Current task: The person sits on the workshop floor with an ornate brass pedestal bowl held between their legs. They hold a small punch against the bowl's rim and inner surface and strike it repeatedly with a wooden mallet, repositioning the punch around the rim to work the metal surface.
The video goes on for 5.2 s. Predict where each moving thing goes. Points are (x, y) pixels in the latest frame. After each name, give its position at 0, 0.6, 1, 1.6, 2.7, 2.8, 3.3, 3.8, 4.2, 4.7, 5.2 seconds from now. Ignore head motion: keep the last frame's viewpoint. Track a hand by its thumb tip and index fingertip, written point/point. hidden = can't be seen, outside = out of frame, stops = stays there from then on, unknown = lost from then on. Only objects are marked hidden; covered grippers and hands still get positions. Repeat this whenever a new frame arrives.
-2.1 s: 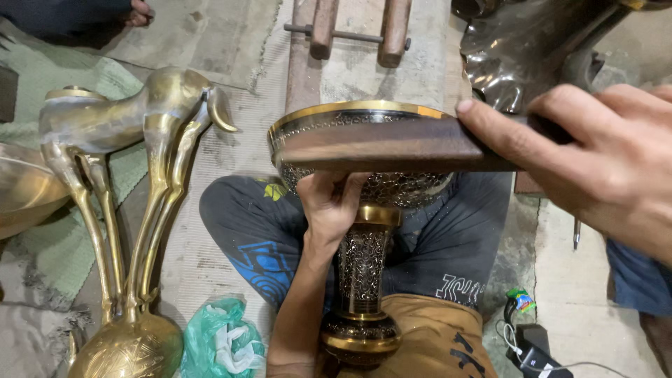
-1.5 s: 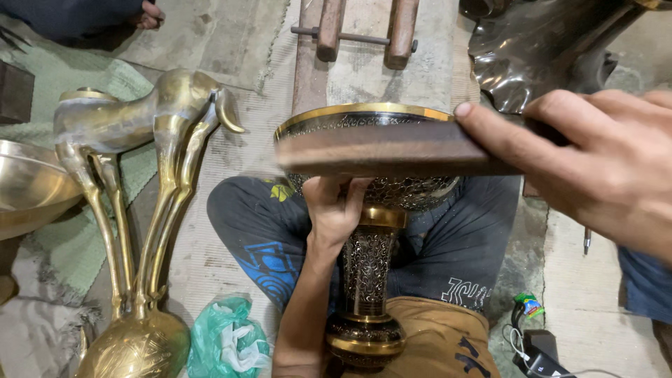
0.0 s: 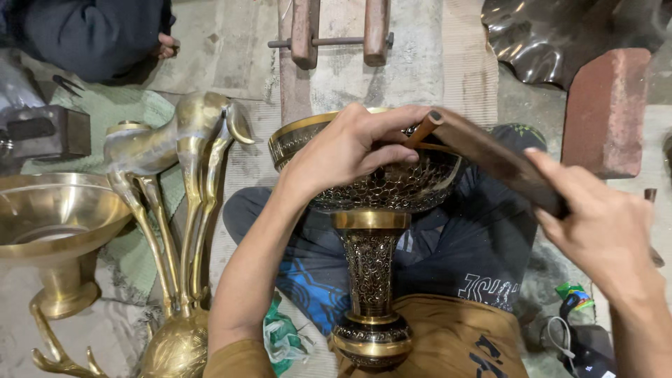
flat dark wooden mallet: (502, 162) (563, 161) (520, 171) (523, 171) (524, 161) (534, 163) (580, 114) (518, 147) (518, 146) (560, 125) (515, 139)
small punch with orange-brown handle: (422, 130) (429, 135) (425, 137) (427, 139) (435, 134) (423, 133) (404, 129) (404, 134) (403, 138) (406, 132) (405, 131)
left hand: (414, 155)/(432, 107) (418, 156)/(442, 111) (414, 157)/(437, 117) (417, 158)/(439, 122) (418, 155)/(441, 116) (414, 154)/(434, 113) (401, 152)/(405, 104) (398, 155)/(408, 108) (399, 156)/(407, 109) (403, 155)/(408, 109) (403, 154)/(413, 106)
right hand: (539, 213)/(536, 158) (557, 205)/(582, 154) (558, 218)/(560, 164) (564, 217)/(561, 162) (555, 212)/(562, 164) (547, 206)/(559, 156) (570, 179)/(585, 117) (586, 188)/(564, 124) (587, 187)/(565, 122) (577, 173)/(596, 103) (579, 184)/(556, 123)

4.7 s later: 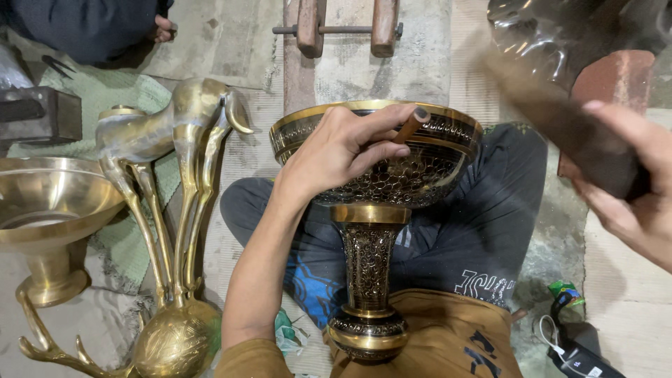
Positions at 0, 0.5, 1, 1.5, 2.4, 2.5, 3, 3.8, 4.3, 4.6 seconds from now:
flat dark wooden mallet: (565, 124) (517, 137) (562, 141) (505, 133) (467, 130) (484, 108) (474, 138) (509, 95) (563, 62) (501, 120)
small punch with orange-brown handle: (411, 126) (409, 126) (422, 118) (382, 143) (378, 143) (378, 143) (378, 140) (379, 136) (383, 124) (388, 136)
left hand: (406, 150)/(415, 102) (406, 148)/(419, 100) (417, 144)/(426, 93) (394, 156)/(380, 123) (378, 156)/(378, 142) (376, 156)/(373, 124) (379, 155)/(380, 145) (373, 153)/(375, 119) (389, 148)/(388, 101) (391, 150)/(395, 116)
right hand: (579, 173)/(603, 103) (578, 185)/(560, 123) (592, 181)/(573, 121) (579, 173)/(550, 111) (579, 152)/(541, 89) (575, 148)/(547, 80) (572, 163)/(541, 94) (564, 158)/(552, 81) (572, 150)/(581, 64) (575, 143)/(565, 78)

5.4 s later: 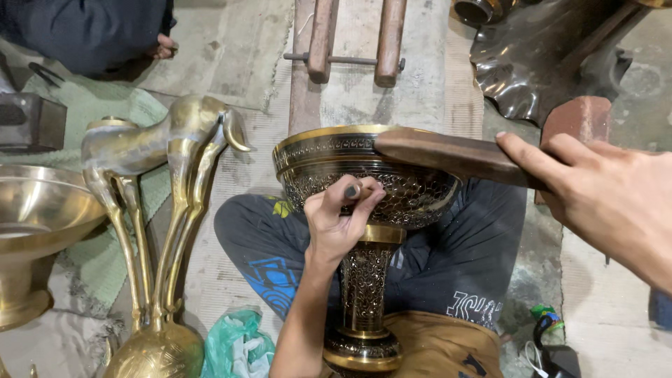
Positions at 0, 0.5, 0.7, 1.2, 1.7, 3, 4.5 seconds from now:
flat dark wooden mallet: (467, 159) (420, 174) (417, 172) (436, 179) (433, 178) (456, 143) (525, 247)
small punch with orange-brown handle: (355, 192) hidden hidden hidden hidden (350, 179) (423, 214)
left hand: (380, 189)/(359, 182) (372, 194)/(357, 179) (372, 193)/(357, 177) (371, 197)/(361, 184) (366, 198)/(360, 187) (368, 184)/(357, 167) (400, 217)/(437, 213)
right hand: (541, 193)/(505, 134) (542, 188)/(493, 133) (541, 189)/(483, 135) (552, 186)/(481, 131) (558, 182)/(502, 134) (537, 175)/(502, 105) (476, 247)/(492, 253)

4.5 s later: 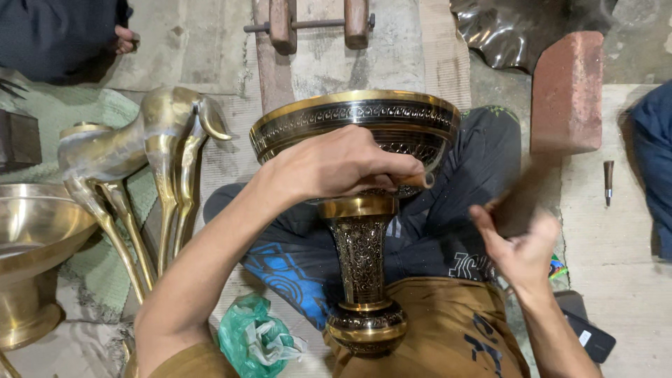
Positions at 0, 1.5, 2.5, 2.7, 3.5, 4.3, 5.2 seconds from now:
flat dark wooden mallet: (523, 200) (521, 199) (542, 193) (540, 195) (472, 195) (486, 198) (519, 206)
left hand: (391, 186)/(428, 177) (380, 181)/(429, 161) (384, 179)/(433, 162) (387, 176)/(430, 168) (404, 186)/(425, 177) (401, 190)/(423, 177) (392, 178)/(430, 177)
right hand: (473, 207)/(491, 210) (506, 223)/(528, 197) (503, 219)/(517, 193) (500, 222)/(512, 197) (499, 236)/(500, 198) (501, 237)/(506, 206) (511, 231)/(528, 199)

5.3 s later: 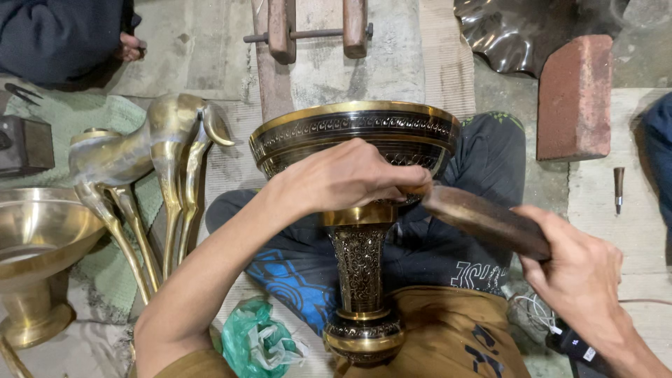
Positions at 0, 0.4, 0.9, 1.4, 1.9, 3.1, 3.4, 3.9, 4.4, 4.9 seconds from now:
flat dark wooden mallet: (487, 222) (492, 216) (498, 217) (476, 205) (498, 217) (515, 205) (498, 205) (500, 207) (536, 205) (510, 193)
small punch with orange-brown handle: (417, 190) (422, 188) (427, 190) (412, 179) (420, 195) (414, 190) (411, 188) (417, 187) (425, 184) (406, 172)
left hand: (394, 180)/(431, 184) (389, 184)/(434, 182) (395, 190)/(431, 181) (404, 198)/(418, 172) (405, 204)/(427, 191) (401, 201)/(414, 185) (400, 200)/(415, 185) (406, 198)/(424, 180) (405, 197)/(432, 179) (408, 184)/(410, 166)
right hand: (523, 249)/(518, 216) (521, 242)/(521, 209) (511, 248)/(518, 211) (511, 250)/(507, 203) (533, 241)/(536, 208) (534, 236)/(538, 189) (542, 231)/(535, 190) (538, 241)/(530, 196) (536, 224)/(546, 186) (533, 234)/(536, 190)

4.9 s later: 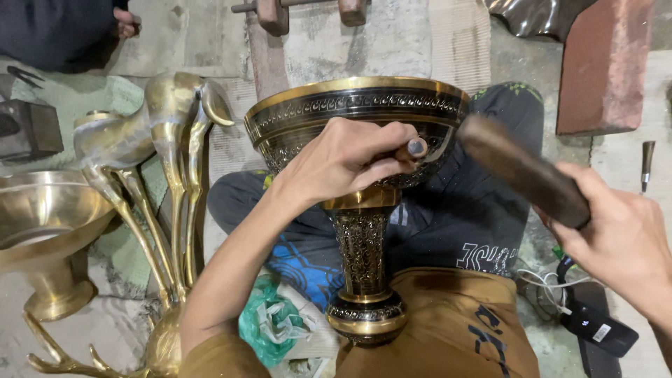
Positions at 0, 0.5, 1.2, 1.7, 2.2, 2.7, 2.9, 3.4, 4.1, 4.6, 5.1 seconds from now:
flat dark wooden mallet: (525, 170) (594, 147) (485, 144) (488, 141) (487, 142) (476, 143) (477, 141) (514, 135) (532, 103) (497, 115) (471, 125)
small punch with orange-brown handle: (410, 151) (416, 156) (400, 148) hidden hidden hidden hidden (408, 148) (393, 139) (373, 138) hidden
left hand: (411, 165)/(413, 144) (411, 169)/(412, 149) (404, 165)/(404, 141) (402, 164)/(393, 152) (394, 162)/(401, 149) (399, 161)/(404, 143) (398, 161)/(403, 142) (399, 160)/(410, 135) (394, 152)/(394, 125) (390, 142)/(384, 129) (391, 148)/(388, 135)
right hand: (547, 214)/(553, 167) (548, 183)/(591, 144) (548, 189)/(526, 125) (564, 161)/(550, 104) (565, 173)/(541, 110) (580, 175)/(535, 110) (569, 162)/(541, 102) (575, 155)/(566, 91) (573, 158)/(570, 89) (580, 149)/(550, 87) (588, 143)/(536, 78)

